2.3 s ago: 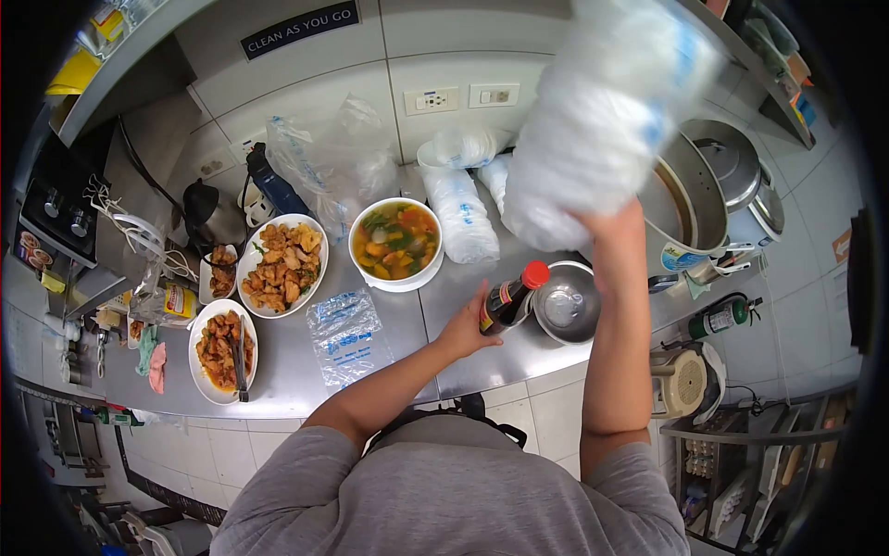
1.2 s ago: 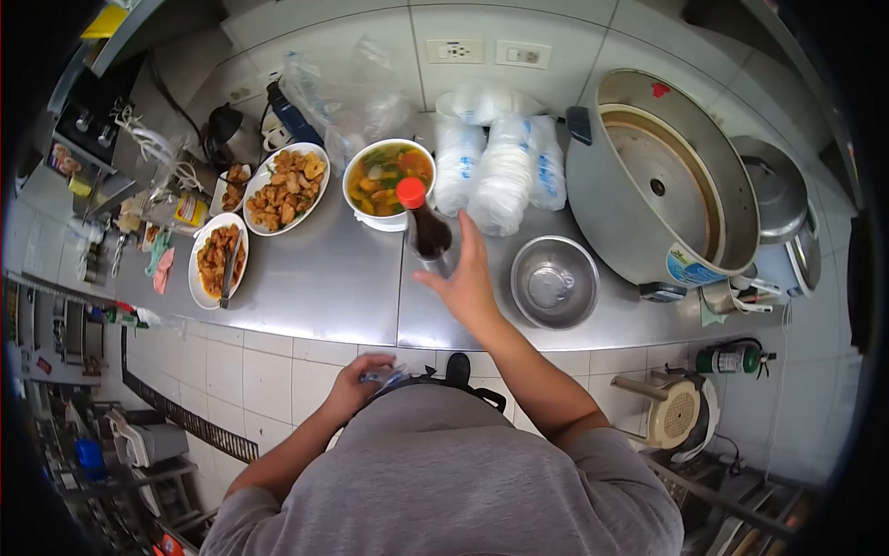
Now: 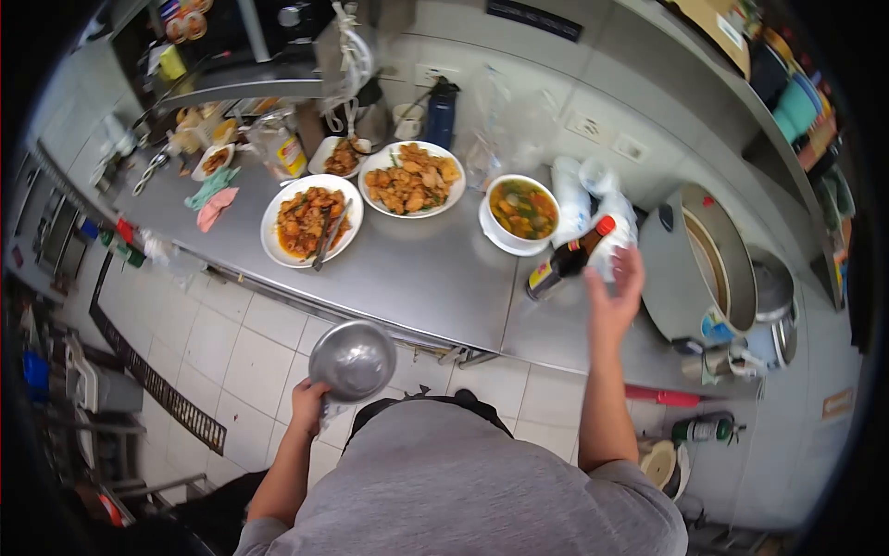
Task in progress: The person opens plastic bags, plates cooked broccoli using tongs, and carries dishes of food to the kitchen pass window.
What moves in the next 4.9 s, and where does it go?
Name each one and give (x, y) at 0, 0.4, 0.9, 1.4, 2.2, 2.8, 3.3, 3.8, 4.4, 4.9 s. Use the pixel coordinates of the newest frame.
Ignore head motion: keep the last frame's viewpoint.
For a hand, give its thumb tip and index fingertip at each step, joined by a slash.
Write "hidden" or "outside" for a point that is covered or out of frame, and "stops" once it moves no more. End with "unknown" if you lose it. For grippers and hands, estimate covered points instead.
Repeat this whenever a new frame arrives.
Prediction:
dark sauce bottle with red cap: (567, 260) (548, 266) (515, 317) (830, 342) hidden hidden hidden hidden hidden hidden
small clear plastic bag with blue print: (328, 410) hidden hidden hidden hidden hidden hidden (539, 472) outside outside
small empty steel bowl: (353, 360) (348, 462) (380, 533) (329, 441) (440, 439) (429, 449) (430, 447) (464, 391) (398, 487) outside
left hand: (330, 387)/(332, 382) (357, 483)/(358, 483) (393, 550)/(398, 548) (322, 458)/(325, 456) (439, 436)/(441, 433) (435, 476)/(433, 477) (439, 472)/(438, 472) (460, 428)/(451, 422) outside outside
right hand: (581, 272)/(621, 247) (548, 245)/(556, 240) (523, 316)/(519, 299) unknown

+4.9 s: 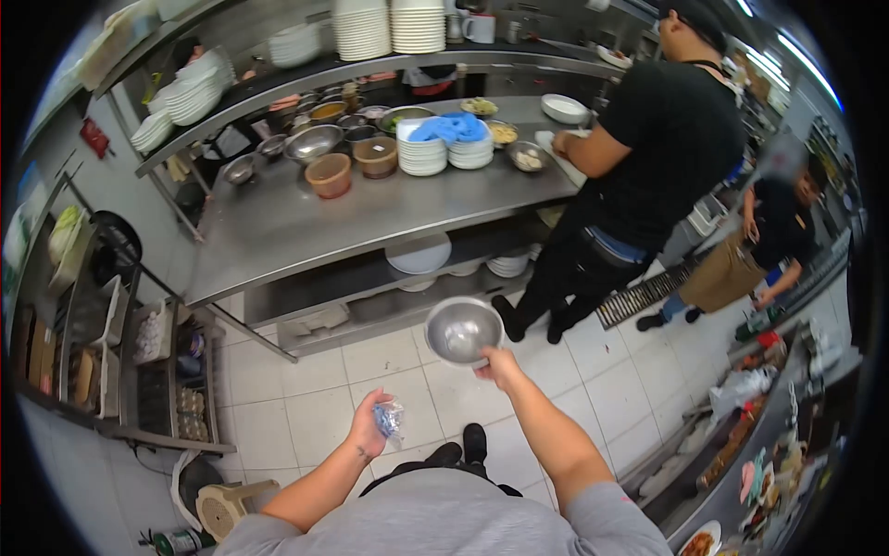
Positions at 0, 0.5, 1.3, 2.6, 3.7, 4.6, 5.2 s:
small clear plastic bag with blue print: (389, 418) (396, 434) (387, 246) (564, 356) (723, 336) (739, 252) (741, 224)
small empty steel bowl: (464, 331) (378, 195) stops
left hand: (379, 388)/(389, 398) (388, 425)/(378, 419) (380, 232)/(363, 225) (374, 158)/(370, 152) (722, 297)/(709, 288) (681, 259)/(677, 261) (684, 240)/(680, 242)
right hand: (480, 350)/(477, 353) (461, 383)/(465, 374) (535, 367)/(536, 367) (554, 356)/(561, 351) (721, 332)/(722, 329) (745, 358)/(749, 361) (743, 226)/(743, 221)

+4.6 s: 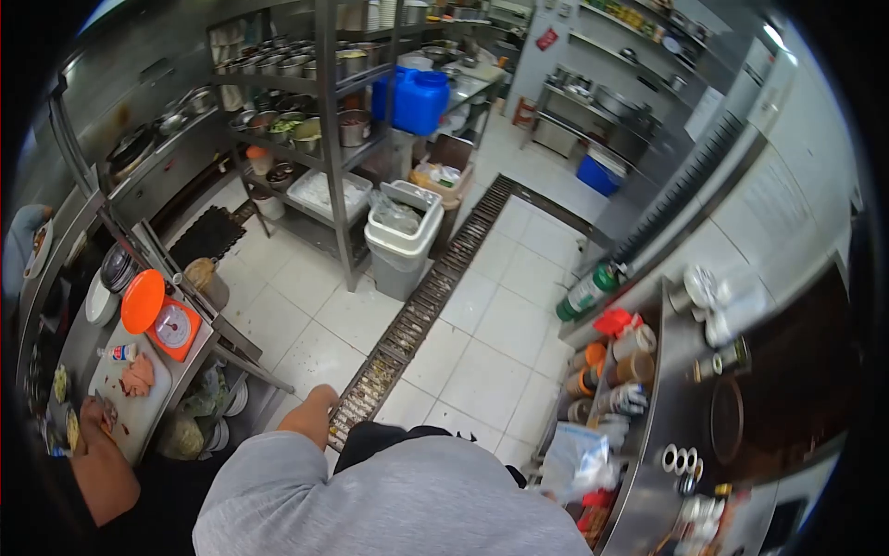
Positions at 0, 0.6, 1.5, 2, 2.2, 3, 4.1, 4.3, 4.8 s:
small clear plastic bag with blue print: (426, 365) (457, 223) hidden hidden hidden hidden hidden hidden hidden
left hand: (333, 402)/(332, 403) (339, 345)/(334, 352) (476, 462)/(479, 465) unknown
right hand: (529, 499)/(543, 491) (462, 226)/(461, 214) (357, 368)/(335, 373) (342, 457)/(336, 452) (307, 494)/(304, 493) outside outside outside outside

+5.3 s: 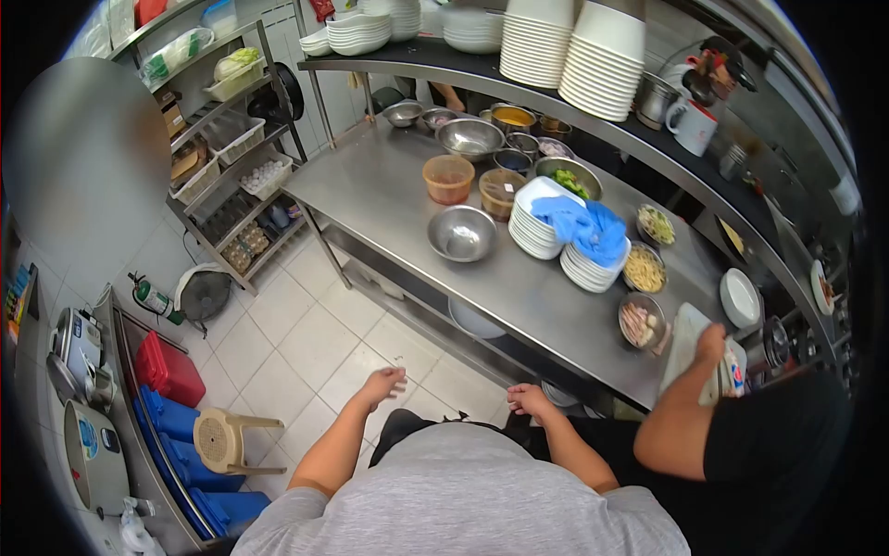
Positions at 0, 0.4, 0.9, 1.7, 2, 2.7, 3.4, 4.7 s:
white square dish: hidden hidden (367, 18) (357, 150) (352, 176) (351, 167) stops
large steel bowl of broccoli: (568, 179) (568, 179) (568, 179) (574, 185) (573, 168) (382, 185) stops
left hand: (405, 371)/(405, 373) (358, 104)/(361, 100) (363, 13)/(359, 14) (345, 118)/(343, 120) (357, 177)/(355, 176) (317, 176)/(321, 163) (304, 189)/(305, 178) (312, 160)/(314, 155)
right hand: (510, 397)/(510, 394) (467, 288)/(467, 287) (554, 159)/(560, 155) (606, 172)/(610, 172) (607, 164)/(609, 165) (396, 191)/(400, 194) (498, 125)/(512, 125) (335, 136)/(339, 135)

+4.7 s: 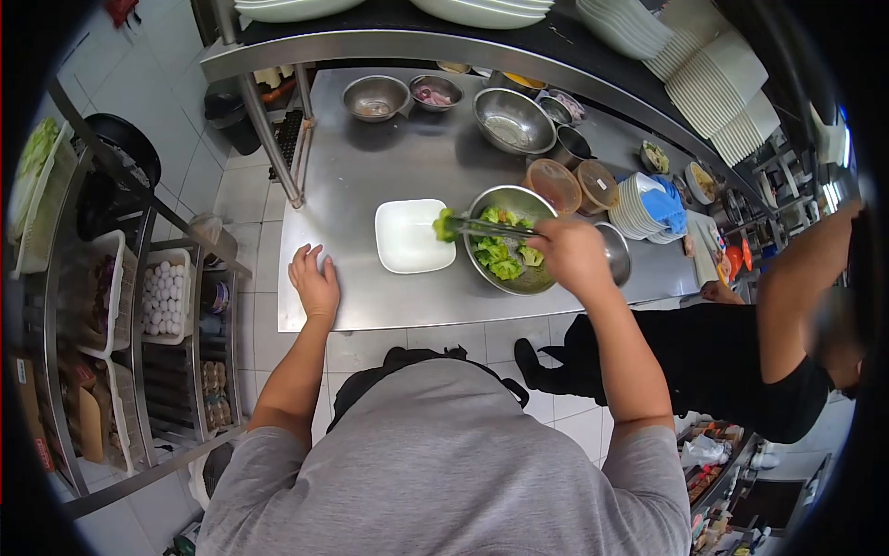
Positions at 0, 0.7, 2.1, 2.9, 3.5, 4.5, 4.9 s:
metal tongs: (497, 229) (420, 200) (577, 229) (521, 238) (517, 237) (455, 225) (441, 210)
broccoli floret: (444, 224) (404, 218) (400, 228) stops
left hand: (328, 261)/(320, 249) (322, 265)/(318, 256) (388, 207)/(390, 203) (340, 245)/(334, 231) (340, 246)/(339, 235) stops
right hand: (533, 242)/(543, 238) (455, 190)/(455, 186) (584, 265)/(579, 266) (546, 272)/(559, 265) (531, 267)/(545, 259) (480, 248)/(495, 242) (476, 206)/(480, 200)

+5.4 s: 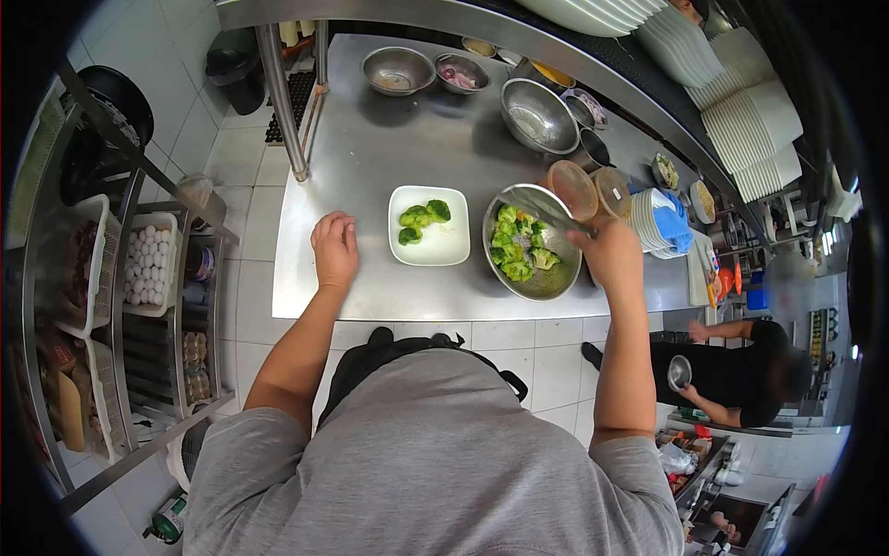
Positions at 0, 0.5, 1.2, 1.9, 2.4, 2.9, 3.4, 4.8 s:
metal tongs: (545, 214) (537, 239) (466, 269) (566, 260) (478, 244) (538, 247) (545, 245) (479, 260)
broccoli floret: hidden (492, 200) (417, 249) stops
broccoli floret: hidden hidden hidden hidden hidden hidden (512, 212) (439, 243)
right hand: (564, 235)/(578, 234) (558, 273)/(570, 265) (499, 297)/(510, 281) (591, 291)/(595, 291) (503, 280)/(512, 262) (556, 275)/(569, 268) (565, 277)/(576, 274) (516, 287)/(523, 276)

